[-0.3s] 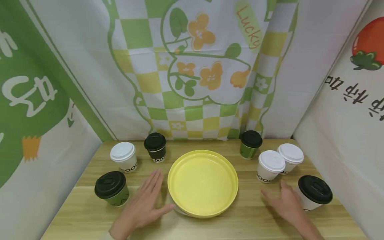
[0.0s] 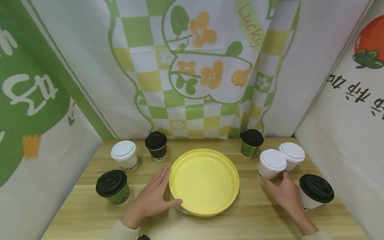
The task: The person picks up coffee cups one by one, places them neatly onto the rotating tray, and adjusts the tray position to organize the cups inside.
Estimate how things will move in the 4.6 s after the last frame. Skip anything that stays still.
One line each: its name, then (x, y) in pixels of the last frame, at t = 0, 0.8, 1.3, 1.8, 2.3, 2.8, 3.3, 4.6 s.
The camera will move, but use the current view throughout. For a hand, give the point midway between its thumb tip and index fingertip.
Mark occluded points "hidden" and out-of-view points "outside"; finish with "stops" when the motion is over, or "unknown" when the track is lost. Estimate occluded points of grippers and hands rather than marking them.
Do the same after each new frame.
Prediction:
white cup with white lid: (271, 165) (263, 159) (241, 151) (205, 156) (184, 170) (178, 178) (179, 178) (183, 165)
right hand: (262, 173) (253, 161) (233, 155) (200, 161) (180, 174) (175, 180) (177, 182) (249, 165)

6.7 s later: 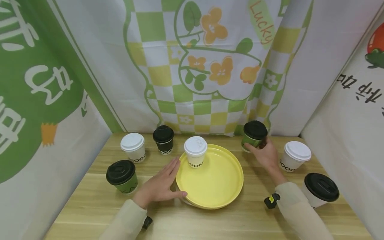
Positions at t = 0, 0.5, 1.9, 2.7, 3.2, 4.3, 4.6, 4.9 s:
green cup with black lid: (254, 135) (236, 147) (188, 171) (193, 162) stops
right hand: (245, 139) (228, 152) (183, 175) (194, 174) (224, 171) (291, 207) (310, 210) (310, 198)

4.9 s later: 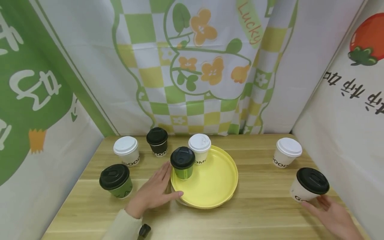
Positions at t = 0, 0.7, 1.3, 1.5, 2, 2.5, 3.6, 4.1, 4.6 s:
white cup with black lid: (310, 185) (310, 185) (297, 178) (285, 175) (249, 171) (214, 174) (185, 181) (185, 181) (183, 175)
right hand: (302, 192) (296, 187) (284, 181) (272, 179) (236, 173) (203, 177) (179, 182) (180, 182) (207, 177)

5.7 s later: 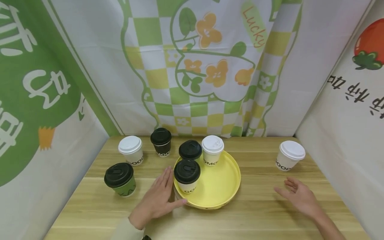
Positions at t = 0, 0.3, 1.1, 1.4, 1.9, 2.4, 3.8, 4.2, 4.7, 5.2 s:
white cup with white lid: (290, 155) (290, 155) (290, 155) (290, 155) (287, 154) (269, 154) (210, 171) (208, 170) stops
right hand: (274, 180) (281, 176) (283, 158) (280, 157) (276, 155) (259, 156) (203, 173) (202, 173) (202, 171) (215, 174)

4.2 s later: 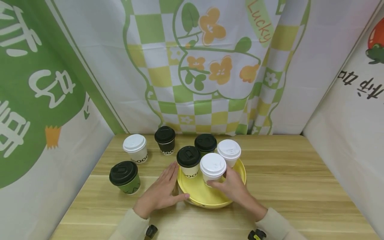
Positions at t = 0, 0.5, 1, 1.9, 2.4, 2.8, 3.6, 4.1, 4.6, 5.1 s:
right hand: (206, 172) (205, 169) (219, 174) (231, 170) (231, 173) stops

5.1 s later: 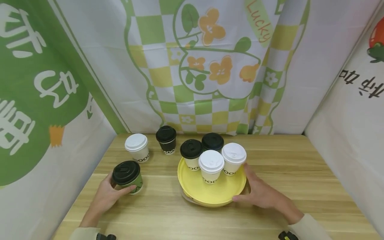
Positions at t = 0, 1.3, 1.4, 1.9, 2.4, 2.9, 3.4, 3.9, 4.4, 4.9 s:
green cup with black lid: (128, 177) (135, 174) (137, 173) (158, 161) (173, 158) (180, 157) (184, 159) (186, 161) (186, 161) (188, 156)
left hand: (127, 175) (133, 172) (136, 171) (157, 160) (172, 156) (177, 156) (181, 158) (183, 159) (179, 161) (144, 163)

